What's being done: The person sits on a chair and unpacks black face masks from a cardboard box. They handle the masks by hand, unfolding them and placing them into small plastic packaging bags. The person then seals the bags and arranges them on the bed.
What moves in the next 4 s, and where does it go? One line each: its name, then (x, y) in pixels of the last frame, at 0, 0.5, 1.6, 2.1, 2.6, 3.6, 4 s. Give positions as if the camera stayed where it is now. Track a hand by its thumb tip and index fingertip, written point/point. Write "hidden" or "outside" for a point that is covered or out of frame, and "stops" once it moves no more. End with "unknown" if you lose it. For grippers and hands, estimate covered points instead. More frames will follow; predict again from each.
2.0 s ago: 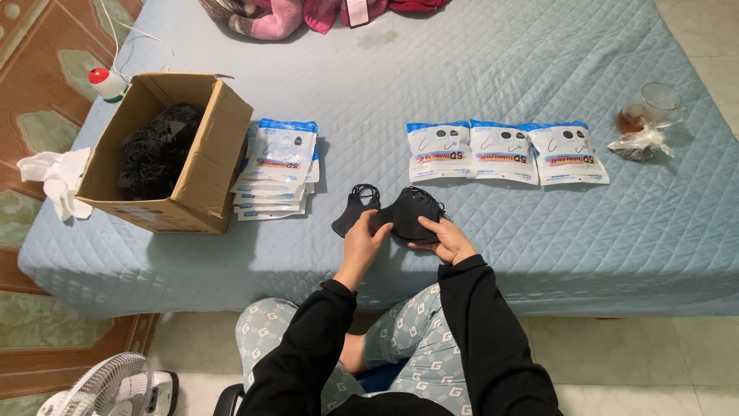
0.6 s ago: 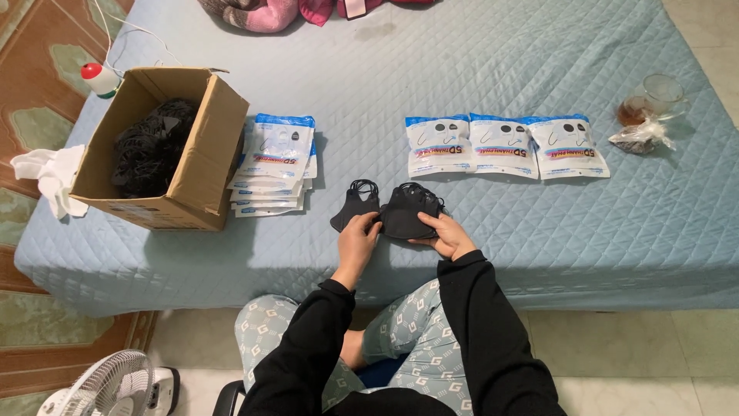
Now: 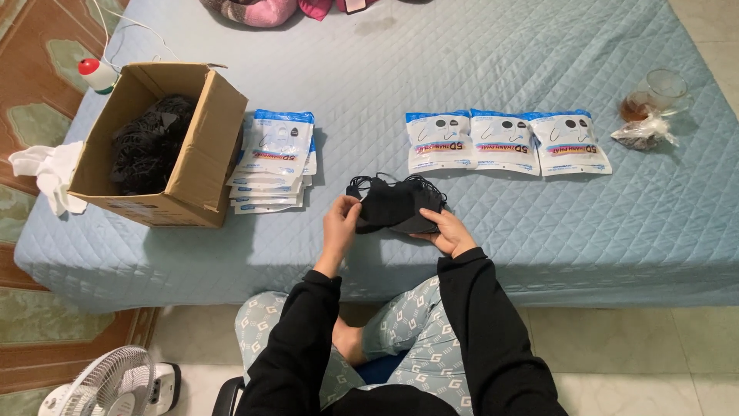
black face mask: (385, 203) (362, 207) (363, 210) (364, 208) (363, 209) hidden hidden
left hand: (357, 207)/(357, 205) (334, 211)/(332, 209) (337, 215)/(336, 212) (337, 211)/(335, 209) (339, 216)/(339, 212) (343, 207)/(342, 203) (336, 214)/(335, 209)
right hand: (421, 210)/(416, 203) (437, 202)/(433, 196) (437, 203)/(431, 196) (436, 203)/(432, 196) (422, 209)/(417, 201) (423, 205)/(416, 201) (430, 201)/(423, 197)

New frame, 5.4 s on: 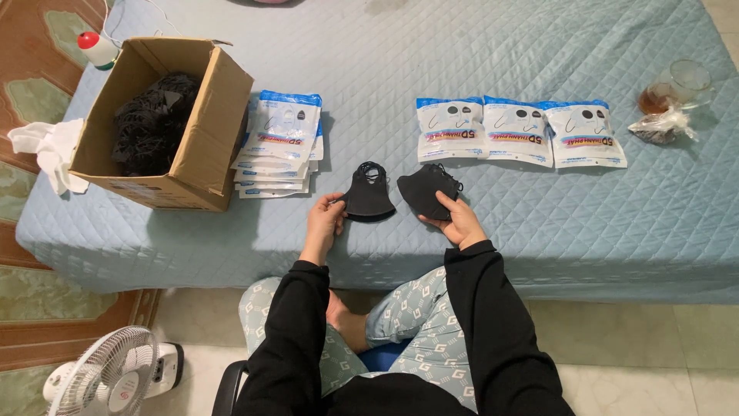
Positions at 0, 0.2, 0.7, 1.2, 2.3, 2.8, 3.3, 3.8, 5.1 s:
bunch of black face masks: (427, 192) (427, 191) (427, 191) (424, 192) (413, 202) (420, 192) (427, 191) (424, 193) (421, 194)
black face mask: hidden hidden hidden hidden hidden (359, 175) (367, 192) stops
left hand: (343, 202)/(342, 196) (343, 201)/(341, 195) (340, 197)/(343, 196) (343, 200)/(343, 197) (379, 209)/(377, 207) (340, 186)/(336, 183) (343, 202)/(342, 195) (345, 201)/(344, 194) (348, 206)/(347, 195)
right hand: (437, 192)/(431, 187) (437, 190)/(431, 186) (437, 190)/(430, 186) (437, 187)/(427, 186) (422, 193)/(413, 200) (435, 184)/(422, 190) (444, 182)/(431, 187) (438, 183)/(427, 187) (433, 184)/(424, 189)

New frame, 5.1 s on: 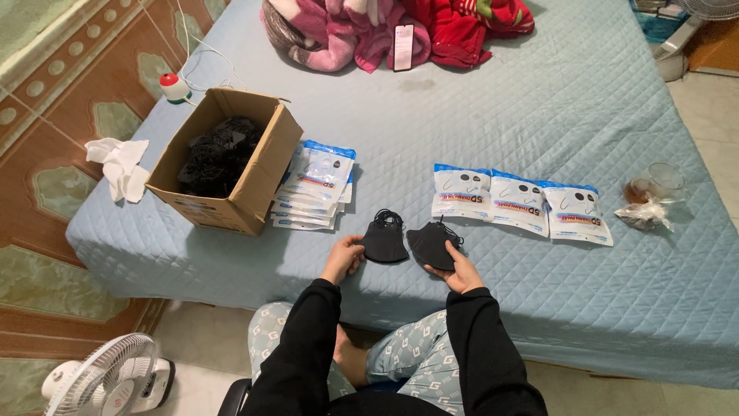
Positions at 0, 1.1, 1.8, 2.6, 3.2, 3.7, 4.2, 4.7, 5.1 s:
bunch of black face masks: (433, 246) (425, 248) (425, 249) (428, 250) (437, 242) (424, 240) (406, 249) stops
black face mask: hidden hidden hidden (394, 228) (381, 236) stops
left hand: (364, 248)/(364, 238) (407, 253)/(398, 232) (409, 260)/(402, 247) (376, 225)/(377, 218) (358, 238)/(359, 233) (374, 245)/(353, 214) (382, 262)/(369, 217) (386, 260)/(373, 220) (386, 261)/(374, 222)
right hand: (446, 239)/(436, 242) (437, 244)/(424, 245) (433, 245)/(423, 247) (435, 247)/(429, 242) (450, 242)/(446, 237) (440, 238)/(432, 232) (421, 245)/(409, 237) (421, 247)/(407, 243) (425, 247)/(410, 244)

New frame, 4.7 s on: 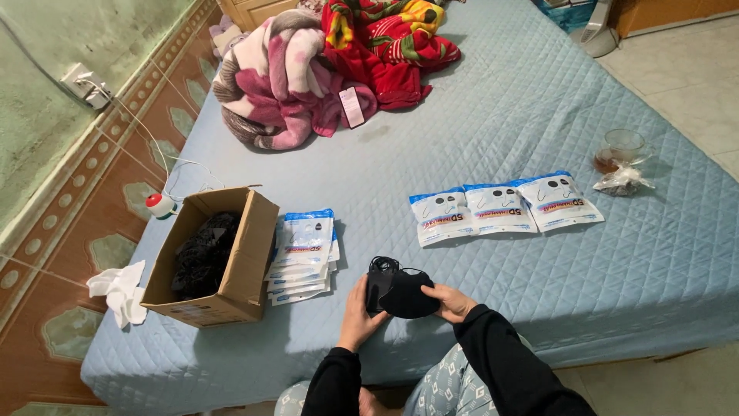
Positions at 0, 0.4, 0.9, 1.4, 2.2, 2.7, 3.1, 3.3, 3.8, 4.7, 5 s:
bunch of black face masks: (409, 295) (411, 293) (412, 295) (413, 294) (416, 291) (416, 292) (414, 295) (414, 299) (413, 299) (425, 280) (420, 285)
right hand: (421, 285)/(408, 285) (424, 284)/(411, 285) (423, 287)/(410, 288) (425, 285)/(413, 284) (428, 283)/(415, 281) (428, 283)/(415, 279) (425, 287)/(411, 287) (425, 289)/(411, 288) (424, 289)/(411, 289) (435, 274)/(424, 274) (429, 279)/(420, 279)

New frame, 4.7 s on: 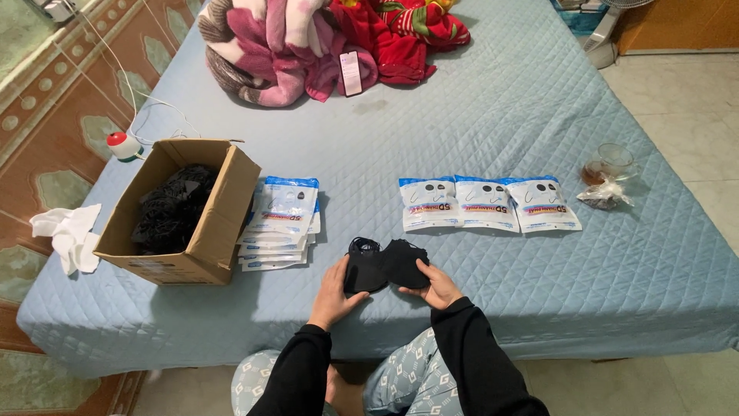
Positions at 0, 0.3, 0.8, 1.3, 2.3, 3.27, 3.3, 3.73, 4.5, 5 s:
bunch of black face masks: (404, 263) (399, 268) (397, 269) (394, 269) (407, 262) (407, 263) (405, 263) (393, 274) (386, 280) (388, 278)
black face mask: hidden hidden hidden hidden (365, 255) (360, 271) (361, 271) stops
left hand: (369, 297)/(348, 255) (367, 293)/(347, 255) (358, 271)/(347, 250) (374, 277)/(362, 258) (352, 265)/(351, 257) (338, 278)/(339, 268) (338, 278)/(339, 268) (338, 278)/(337, 267) (366, 301)/(344, 257) (366, 295)/(340, 258)
right hand: (415, 259)/(404, 258) (408, 264)/(399, 262) (405, 264)/(397, 262) (405, 265)/(394, 262) (412, 260)/(406, 255) (417, 260)/(411, 256) (417, 261)/(410, 256) (405, 269)/(396, 265) (397, 274)/(388, 271) (400, 273)/(390, 269)

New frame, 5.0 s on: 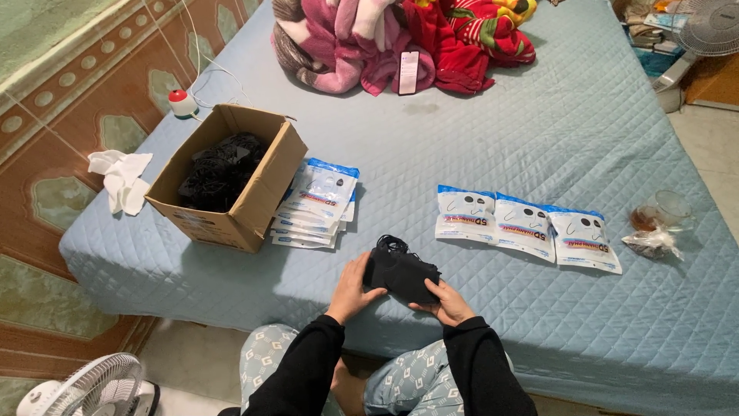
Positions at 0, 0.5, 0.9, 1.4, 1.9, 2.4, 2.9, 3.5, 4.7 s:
bunch of black face masks: (412, 280) (412, 278) (411, 279) (414, 277) (423, 269) (421, 270) (420, 271) (440, 261) (437, 262)
black face mask: hidden hidden hidden hidden hidden hidden hidden (387, 243) (383, 264)
left hand: (388, 291)/(369, 249) (386, 290)/(367, 249) (387, 291)/(368, 248) (387, 292)/(368, 248) (383, 286)/(365, 250) (401, 273)/(392, 251) (391, 273)/(392, 271) (364, 254)/(363, 246) (356, 268)/(358, 258)
right hand: (425, 277)/(415, 271) (425, 279)/(415, 271) (424, 279)/(414, 271) (426, 277)/(417, 272) (442, 267)/(429, 262) (434, 268)/(422, 264) (430, 271)/(421, 266) (450, 265)/(446, 258) (448, 265)/(446, 258)

